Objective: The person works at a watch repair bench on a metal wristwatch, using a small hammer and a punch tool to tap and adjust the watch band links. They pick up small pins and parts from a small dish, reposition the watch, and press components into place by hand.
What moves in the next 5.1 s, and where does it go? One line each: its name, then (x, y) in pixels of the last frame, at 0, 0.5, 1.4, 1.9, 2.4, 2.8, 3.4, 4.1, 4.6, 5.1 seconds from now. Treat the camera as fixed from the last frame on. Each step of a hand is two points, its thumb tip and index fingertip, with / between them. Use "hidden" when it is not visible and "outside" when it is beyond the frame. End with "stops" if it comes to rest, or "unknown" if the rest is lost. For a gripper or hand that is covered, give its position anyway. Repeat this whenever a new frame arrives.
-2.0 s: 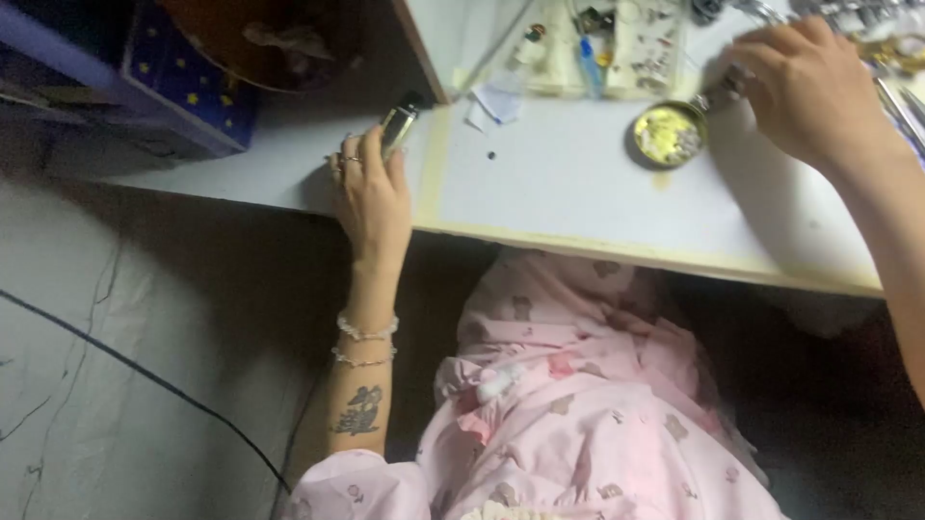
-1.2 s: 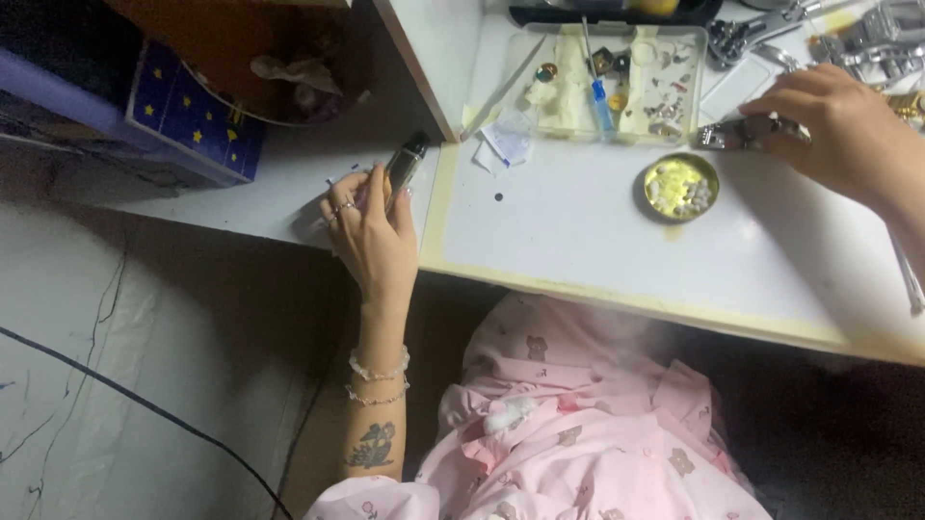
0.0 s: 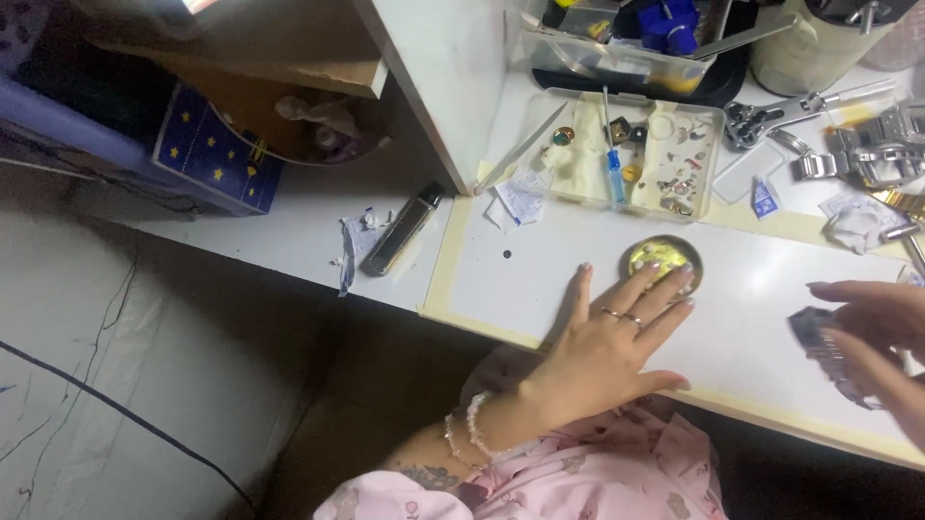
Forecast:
silver metal-band wristwatch: (830, 347) (747, 324) (685, 311) (681, 309) (676, 308) (681, 309) (681, 318) (689, 311) stops
small round brass dish: (663, 269) (584, 264) (578, 258) (579, 260) (575, 271) (575, 271) (571, 276) (572, 265) (571, 252) (569, 254)
bunch of small white beads: hidden (597, 275) (573, 269) (576, 274) (568, 286) (568, 289) (562, 295) (567, 286) (564, 273) (559, 270)
left hand: (687, 382)/(689, 301) (606, 358)/(599, 288) (606, 294)/(602, 250) (599, 288)/(583, 241) (605, 299)/(586, 249) (607, 302)/(576, 256) (601, 309)/(576, 272) (600, 294)/(572, 279) (605, 272)/(574, 236) (597, 275)/(569, 239)
right hand: (828, 337)/(822, 288) (741, 322)/(727, 293) (705, 312)/(692, 288) (706, 306)/(692, 282) (705, 312)/(696, 284) (710, 316)/(699, 286) (708, 319)/(697, 296) (721, 317)/(721, 292) (720, 331)/(716, 311) (720, 315)/(722, 300)

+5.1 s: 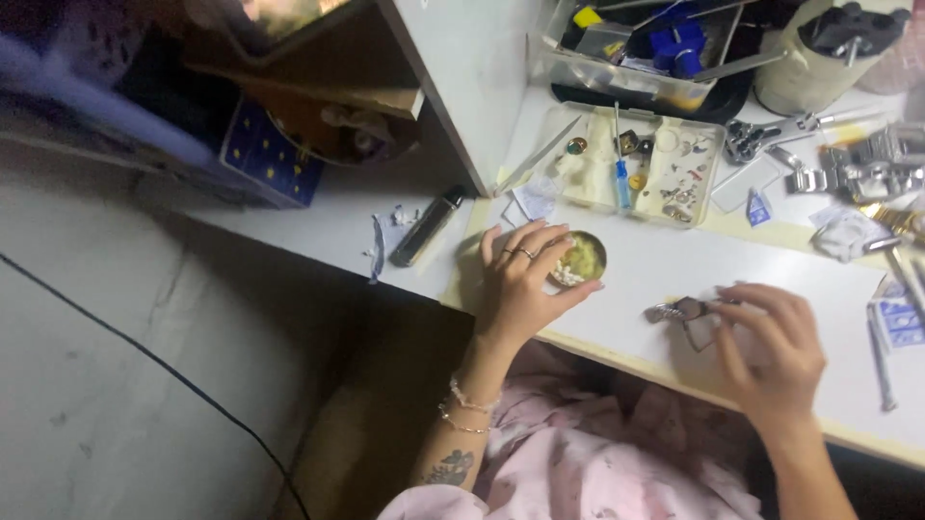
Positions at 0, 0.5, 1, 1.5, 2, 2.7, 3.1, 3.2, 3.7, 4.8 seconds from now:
left hand: (601, 280)/(576, 246) (602, 288)/(574, 254) (607, 278)/(581, 253) (562, 322)/(556, 323) (483, 351)/(470, 358) (464, 469)/(459, 471) (583, 409)/(562, 400) (607, 383)/(583, 364) (612, 409)/(605, 390) (571, 442)/(559, 429)
right hand: (716, 325)/(718, 310) (747, 321)/(750, 307) (741, 327)/(744, 312) (746, 334)/(748, 323) (740, 334)/(741, 324) (750, 335)/(749, 326) (763, 320)/(762, 321) (763, 319)/(763, 321) (755, 314)/(753, 316) (745, 315)/(746, 313)

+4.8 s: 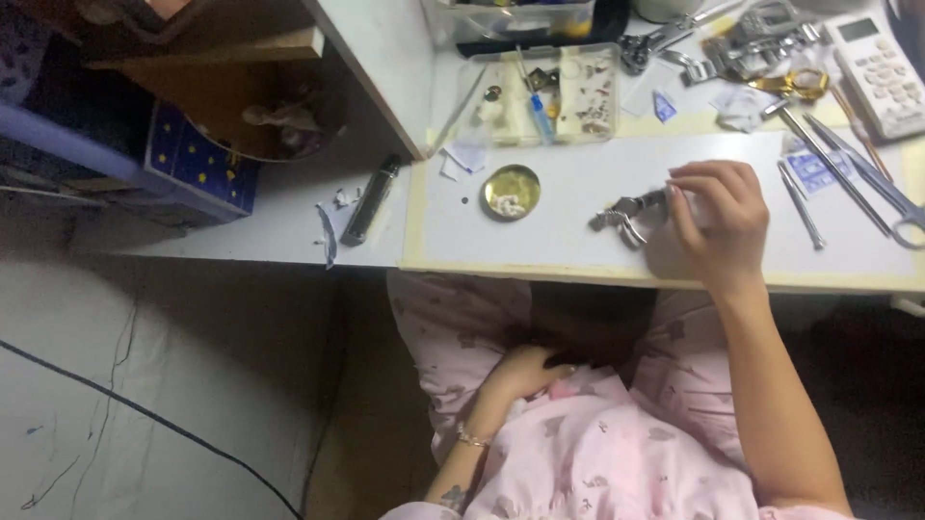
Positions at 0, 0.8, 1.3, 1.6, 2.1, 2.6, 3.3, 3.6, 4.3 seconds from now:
crumpled white tissue: (279, 118) (279, 118) (279, 118) (279, 118) (279, 118) (279, 118) (279, 118) (284, 131) (296, 164)
torn blue-and-white sachet: (331, 228) (331, 228) (331, 228) (331, 228) (331, 228) (320, 215) (285, 175) (290, 197) (290, 197)
left hand: (568, 367)/(556, 363) (540, 353)/(543, 340) (531, 336)/(534, 330) (537, 331)/(534, 331) (391, 294)/(380, 280) (361, 227)/(353, 184) (272, 160)/(269, 151) (271, 142)/(268, 135) (285, 195)/(285, 185)
right hand: (674, 186)/(674, 183) (674, 187)/(674, 184) (673, 203)/(669, 181) (672, 205)/(668, 184) (662, 200)/(658, 180) stops

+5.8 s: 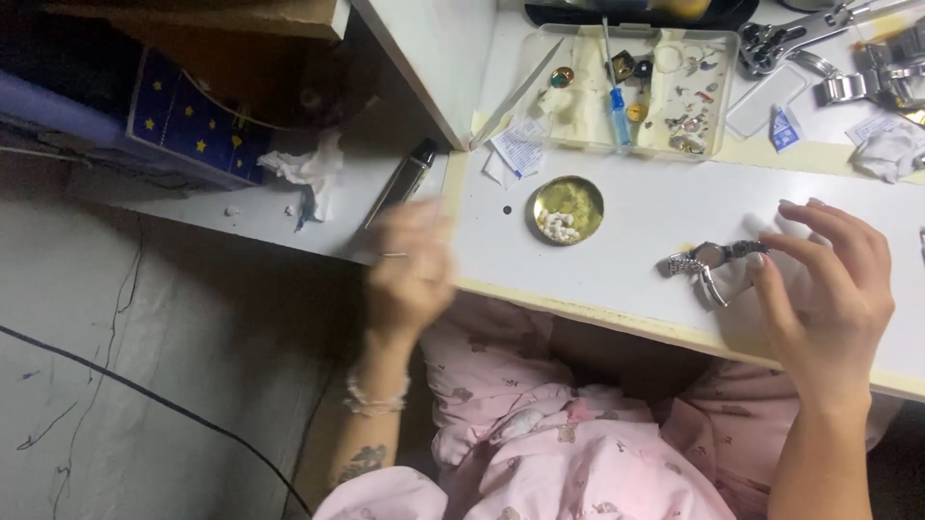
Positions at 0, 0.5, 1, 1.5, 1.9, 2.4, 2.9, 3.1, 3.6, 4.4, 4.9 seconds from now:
small round brass dish: (567, 211) (567, 211) (567, 211) (567, 211) (567, 211) (567, 211) (573, 206) (579, 219) (655, 308) (597, 295) (678, 298)
blue-printed white paper sachet pieces: (515, 153) (514, 154) (501, 176) (449, 169) (273, 168) hidden hidden hidden hidden hidden hidden
bunch of small white beads: (559, 227) (559, 227) (559, 227) (559, 227) (559, 227) (559, 227) hidden hidden hidden (590, 295) (626, 311)
left hand: (434, 231)/(449, 218) (519, 218)/(523, 175) (510, 210)/(501, 177) (441, 184)/(442, 183) (276, 181)/(277, 177) (520, 263)/(507, 226) (613, 232)/(602, 182) (618, 243)/(613, 191) (667, 347)/(707, 276) (578, 251)/(620, 212) (621, 254)/(658, 224)
right hand: (762, 263)/(768, 241) (760, 264)/(767, 242) (762, 265)/(769, 245) (760, 268)/(765, 247) (757, 263)/(763, 242) (764, 256)/(766, 237) (759, 261)/(764, 242) (768, 261)/(777, 245) (720, 283)/(665, 245) (618, 332)/(608, 280) (709, 330)/(740, 256)

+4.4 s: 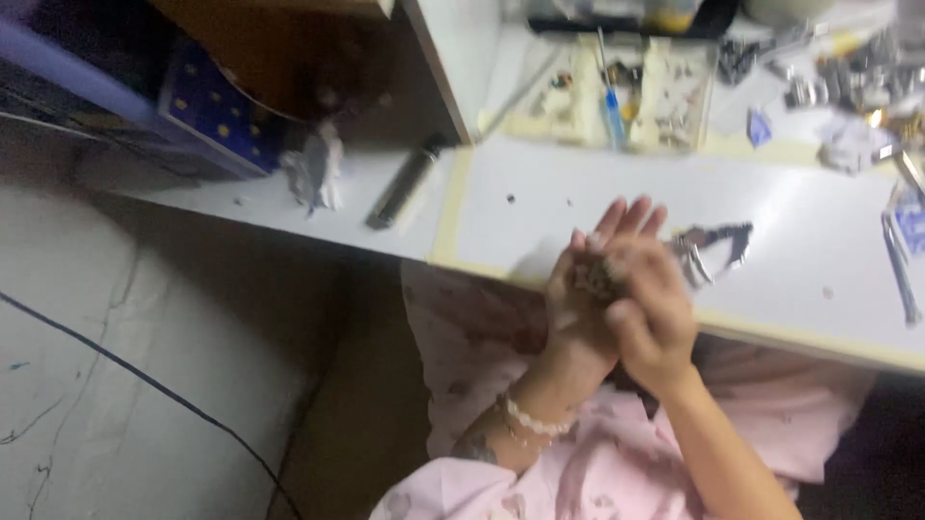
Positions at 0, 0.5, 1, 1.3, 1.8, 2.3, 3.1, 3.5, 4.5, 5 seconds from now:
small round brass dish: (601, 274) (679, 270) (730, 275) (698, 289) (684, 289) (728, 284) (761, 343) (679, 349) (615, 259) (622, 256)
bunch of small white beads: (593, 279) (628, 290) (648, 306) (633, 293) (651, 308) (672, 326) (438, 281) (432, 256) (351, 173) (315, 135)
left hand: (583, 233)/(622, 199) (625, 232)/(658, 207) (661, 258)/(679, 235) (682, 280)/(679, 260) (673, 287)/(687, 280) (693, 288)/(705, 259) (423, 249)/(418, 283) (420, 237)/(426, 196) (262, 111)/(274, 152) (309, 111)/(310, 90)
right hand: (625, 302)/(615, 254) (710, 292)/(736, 224) (766, 299)/(814, 232) (685, 321)/(708, 263) (640, 306)/(633, 276) (734, 302)/(728, 251) (843, 337)/(823, 273) (734, 321)/(703, 277) (652, 214)/(611, 191) (653, 211)/(618, 190)

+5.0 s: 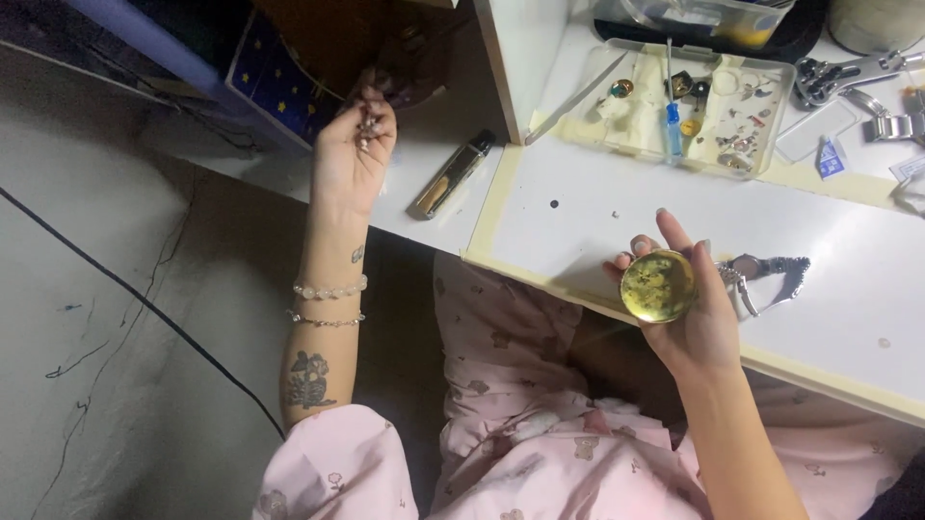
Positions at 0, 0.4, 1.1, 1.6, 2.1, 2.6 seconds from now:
bunch of small white beads: (367, 130) (379, 145) (403, 147) (419, 149) stops
left hand: (365, 106)/(369, 86) (374, 101)/(389, 123) (437, 141)/(439, 144) (402, 131)/(434, 131) (417, 157)/(418, 124) (640, 353)/(658, 273)

